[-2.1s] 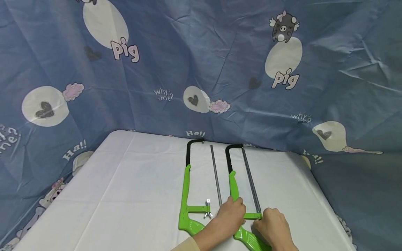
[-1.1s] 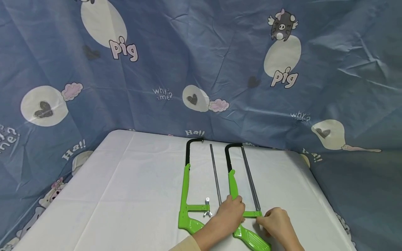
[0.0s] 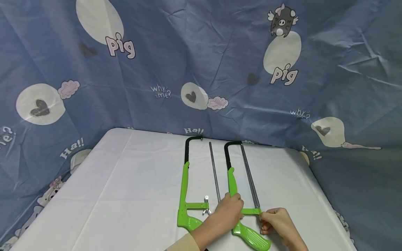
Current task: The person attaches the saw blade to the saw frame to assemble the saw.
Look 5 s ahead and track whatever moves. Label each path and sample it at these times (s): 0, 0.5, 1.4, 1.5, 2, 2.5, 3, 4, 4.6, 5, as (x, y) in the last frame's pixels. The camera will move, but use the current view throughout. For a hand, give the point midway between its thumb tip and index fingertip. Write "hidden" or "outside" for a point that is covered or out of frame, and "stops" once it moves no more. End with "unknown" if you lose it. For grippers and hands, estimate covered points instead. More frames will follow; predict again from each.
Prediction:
left hand: (238, 212) (238, 211) (238, 211) (238, 210) (238, 210) (237, 211) (237, 211) (230, 201) (231, 193) (219, 190)
right hand: (256, 218) (256, 219) (254, 215) (255, 215) (254, 216) (254, 218) (255, 219) (254, 196) (248, 188) (245, 185)

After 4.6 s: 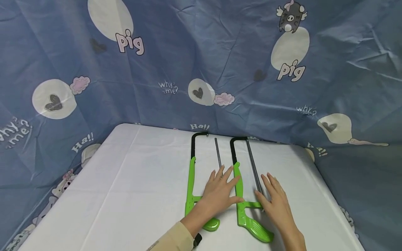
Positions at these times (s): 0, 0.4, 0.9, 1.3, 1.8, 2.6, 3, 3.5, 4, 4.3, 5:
green hacksaw frame: (191, 178) (191, 178) (191, 178) (191, 178) (191, 178) (191, 178) (186, 173) stops
thin gray saw blade: (219, 160) (219, 160) (219, 160) (219, 160) (219, 160) (219, 160) (219, 168) (219, 168) (214, 167) stops
left hand: (237, 187) (226, 185) (212, 182) (202, 181) (194, 185) (192, 187) stops
right hand: (254, 183) (251, 180) (238, 178) (229, 177) (222, 179) (219, 181) (218, 185) (221, 193) stops

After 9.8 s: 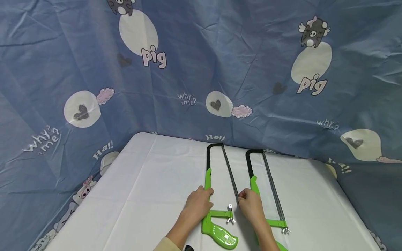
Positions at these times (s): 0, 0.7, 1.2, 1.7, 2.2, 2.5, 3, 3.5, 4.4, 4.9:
left hand: (209, 198) (209, 198) (208, 198) (208, 198) (209, 198) (209, 198) (209, 198) (209, 199) (209, 204) (209, 212)
right hand: (236, 198) (232, 198) (230, 199) (229, 201) (226, 202) (226, 202) (226, 201) (229, 205) (228, 222) (226, 226)

